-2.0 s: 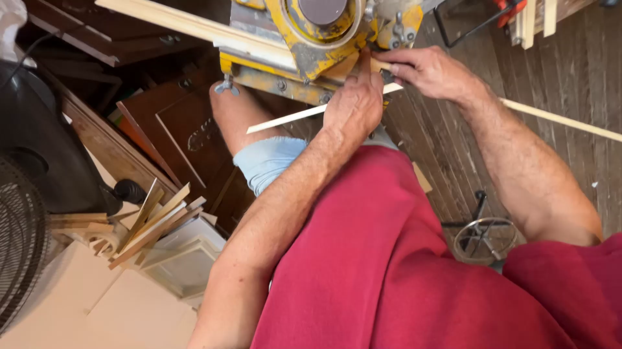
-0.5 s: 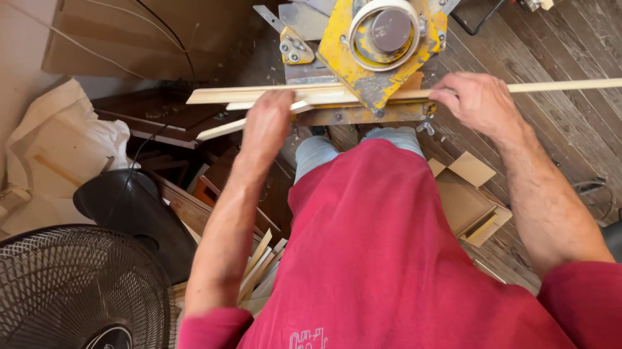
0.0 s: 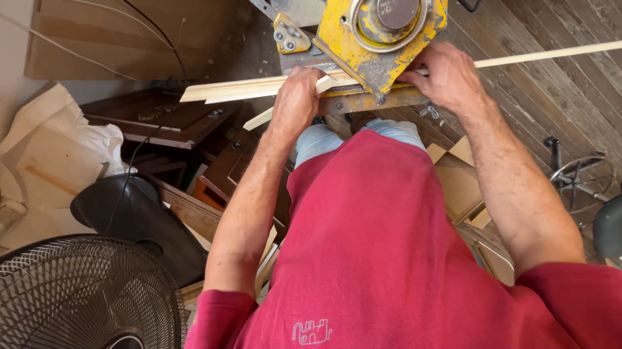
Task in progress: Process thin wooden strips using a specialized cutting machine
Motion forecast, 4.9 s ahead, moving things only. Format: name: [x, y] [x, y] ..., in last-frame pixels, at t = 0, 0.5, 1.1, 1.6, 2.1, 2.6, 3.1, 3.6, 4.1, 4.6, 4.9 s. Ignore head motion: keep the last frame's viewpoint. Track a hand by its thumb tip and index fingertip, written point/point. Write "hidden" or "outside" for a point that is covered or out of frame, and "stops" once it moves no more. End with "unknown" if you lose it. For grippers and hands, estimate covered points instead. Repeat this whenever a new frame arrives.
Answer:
short pale wooden strip: [288, 103] [294, 113] [293, 110] [350, 108] [510, 154] [587, 38] hidden hidden hidden hidden hidden
long thin wooden strip: [486, 63] [466, 69] [458, 70] [444, 71] [474, 67] [513, 76] [485, 94] [504, 79] [504, 67] [484, 69] [476, 70]
left hand: [309, 93]/[316, 93] [327, 102]/[327, 101] [332, 107]/[329, 102] [331, 117]/[328, 107] [329, 93]/[331, 88] [361, 50]/[361, 48] [329, 74]/[329, 71] [347, 64]/[345, 58] [322, 88]/[316, 84] [321, 86]/[328, 84] [320, 86]/[328, 83]
right hand: [402, 76]/[415, 66] [365, 116]/[364, 112] [336, 106]/[340, 101] [391, 104]/[399, 98] [539, 183]/[550, 179] [586, 31]/[588, 34] outside [455, 139]/[451, 133] [435, 69]/[433, 73] [416, 76]/[417, 71] [403, 81]/[403, 72]

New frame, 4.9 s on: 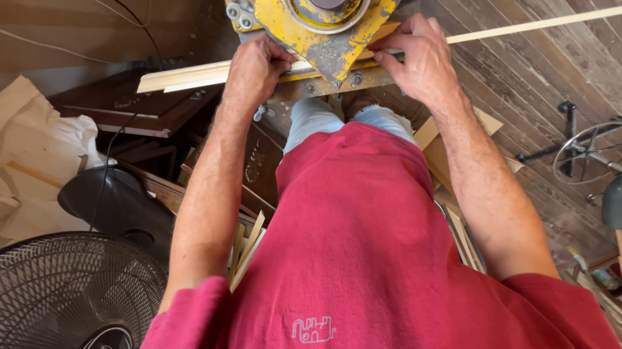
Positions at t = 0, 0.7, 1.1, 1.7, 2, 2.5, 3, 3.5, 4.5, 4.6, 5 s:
long thin wooden strip: [459, 39] [442, 39] [438, 43] [443, 44] [440, 42] [374, 55] [379, 54] [375, 52] stops
right hand: [376, 55]/[376, 44] [362, 66]/[370, 44] stops

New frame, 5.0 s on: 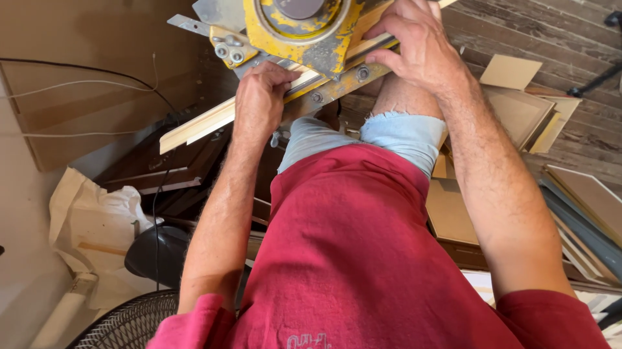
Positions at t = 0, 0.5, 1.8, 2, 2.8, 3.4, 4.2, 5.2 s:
long thin wooden strip: [369, 44] [367, 44] [369, 45] [370, 45] [377, 40] [443, 13] [444, 8] [376, 43]
short pale wooden strip: hidden hidden hidden hidden [231, 119] [224, 122] [224, 103] [226, 101]
left hand: [285, 85]/[298, 72] [285, 86]/[298, 72] [274, 88]/[295, 78] [277, 86]/[294, 78] [279, 87]/[289, 80] [257, 96]/[259, 80] [266, 74]/[270, 65] [258, 76]/[266, 69]

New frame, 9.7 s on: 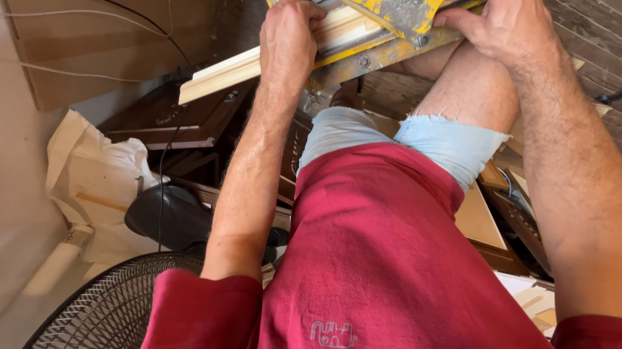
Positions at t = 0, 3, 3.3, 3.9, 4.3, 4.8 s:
short pale wooden strip: [267, 47] [258, 51] [268, 93] [413, 119] [432, 64] [425, 69]
left hand: [303, 29]/[321, 24] [307, 39]/[313, 21] [293, 76]/[292, 69] [454, 102]/[470, 89] [472, 34]/[478, 4] [483, 10]/outside

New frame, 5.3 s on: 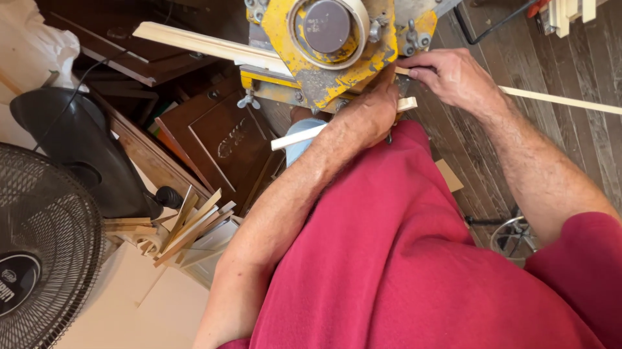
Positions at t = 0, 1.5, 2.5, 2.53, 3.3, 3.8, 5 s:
long thin wooden strip: [525, 94] [544, 105] [540, 107] [540, 105] [541, 107] [539, 108] [562, 113]
left hand: [390, 103]/[393, 81] [387, 100]/[391, 87] [389, 96]/[392, 94] [389, 95]/[391, 93] [391, 100]/[392, 98] [389, 100]/[392, 99] [384, 104]/[391, 81]

